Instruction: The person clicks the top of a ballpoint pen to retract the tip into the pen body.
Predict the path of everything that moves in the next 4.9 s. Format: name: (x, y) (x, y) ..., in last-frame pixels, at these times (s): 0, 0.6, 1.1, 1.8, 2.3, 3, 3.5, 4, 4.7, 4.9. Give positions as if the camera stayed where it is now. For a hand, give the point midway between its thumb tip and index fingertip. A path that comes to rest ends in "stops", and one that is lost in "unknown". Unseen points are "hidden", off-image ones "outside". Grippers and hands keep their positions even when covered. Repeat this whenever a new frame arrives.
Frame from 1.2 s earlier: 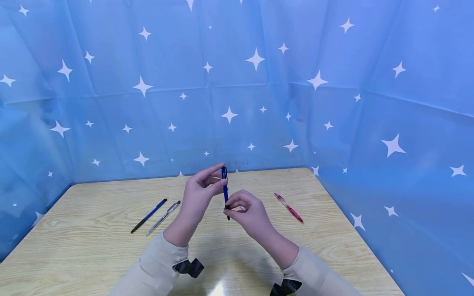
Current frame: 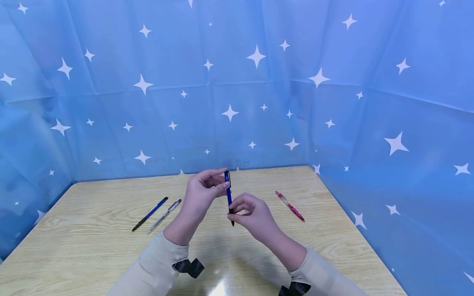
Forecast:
blue pen with black grip: (230, 198) (250, 196) (265, 205) (266, 212) (265, 213) stops
red and clear pen: (290, 206) (290, 206) (290, 206) (290, 206) (290, 206) (290, 206) (287, 203) (282, 210) (260, 213) (252, 211)
left hand: (234, 176) (240, 180) (252, 206) (252, 216) (254, 214) (266, 212) (271, 214) (268, 211) (255, 197) (250, 190)
right hand: (235, 212) (257, 210) (275, 214) (277, 219) (277, 221) (295, 210) (296, 214) (295, 218) (277, 216) (271, 215)

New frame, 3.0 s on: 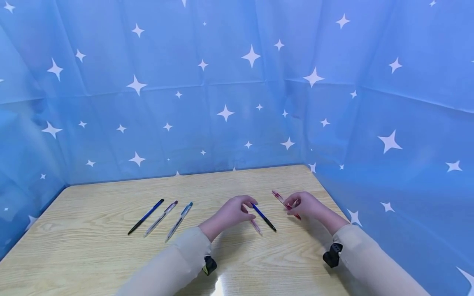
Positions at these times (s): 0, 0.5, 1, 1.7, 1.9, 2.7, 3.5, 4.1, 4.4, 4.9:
red and clear pen: (286, 205) (286, 205) (282, 210) (263, 210) (255, 208) (234, 196) (228, 193) (230, 195) (236, 190) (260, 192)
left hand: (263, 212) (268, 214) (265, 211) (252, 197) (247, 190) (236, 173) (232, 170) (234, 172) (239, 170) (259, 177)
right hand: (292, 209) (293, 213) (291, 217) (274, 215) (268, 215) (243, 206) (235, 203) (237, 204) (244, 202) (269, 204)

